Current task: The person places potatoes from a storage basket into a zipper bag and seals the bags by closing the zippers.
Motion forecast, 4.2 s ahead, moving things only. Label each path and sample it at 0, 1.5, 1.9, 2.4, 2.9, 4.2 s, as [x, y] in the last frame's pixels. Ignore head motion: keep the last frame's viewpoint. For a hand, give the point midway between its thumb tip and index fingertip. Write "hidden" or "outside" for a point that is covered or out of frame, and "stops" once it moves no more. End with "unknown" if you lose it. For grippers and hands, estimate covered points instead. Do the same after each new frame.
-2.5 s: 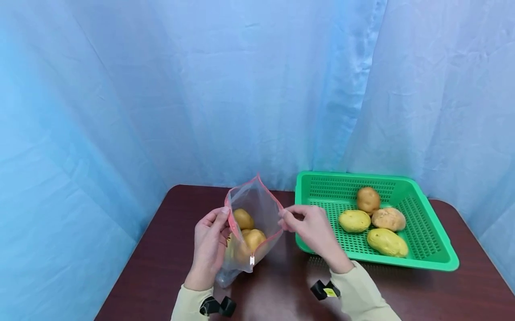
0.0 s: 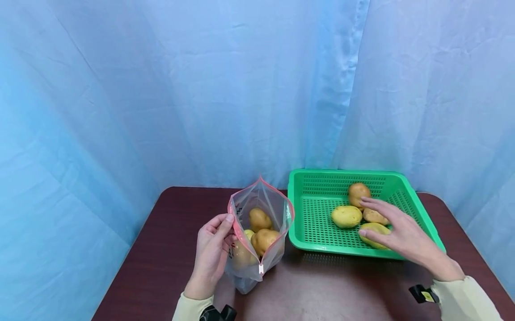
long yellow potato: [378, 236] [377, 235] [376, 236] [378, 223] [380, 216] [367, 206]
right hand: [362, 216] [369, 228] [371, 231] [375, 218] [381, 211] [373, 205]

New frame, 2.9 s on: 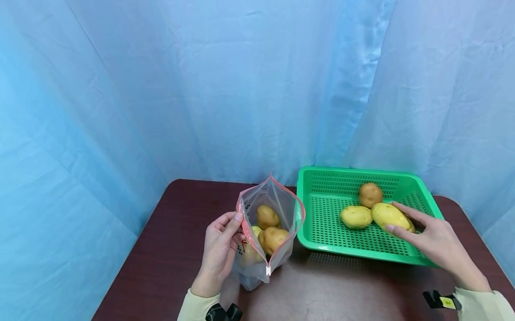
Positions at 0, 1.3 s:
long yellow potato: [392, 218] [379, 208]

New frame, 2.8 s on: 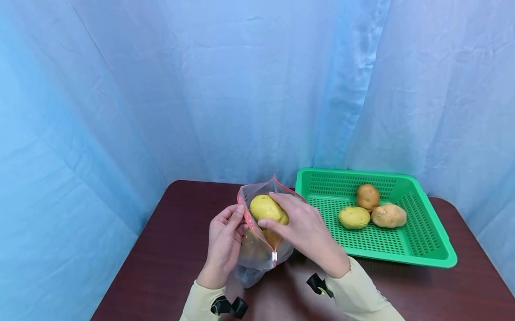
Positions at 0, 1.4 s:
long yellow potato: [269, 211] [258, 226]
right hand: [268, 208] [295, 199]

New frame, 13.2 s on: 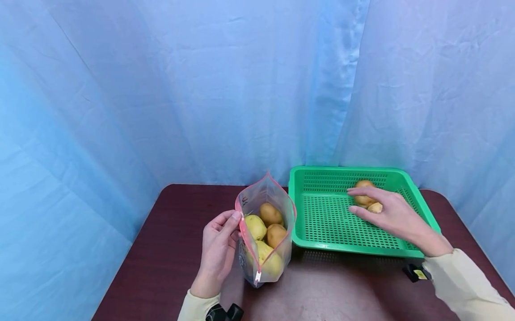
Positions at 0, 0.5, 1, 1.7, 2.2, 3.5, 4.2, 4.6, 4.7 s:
pale tan potato with dark spots: [380, 210] [380, 210] [382, 213] [377, 215] [373, 216] [377, 218] [372, 208] [363, 208] [359, 208]
right hand: [351, 201] [365, 199] [373, 203] [372, 213] [368, 217] [373, 217] [373, 207] [367, 208] [364, 208]

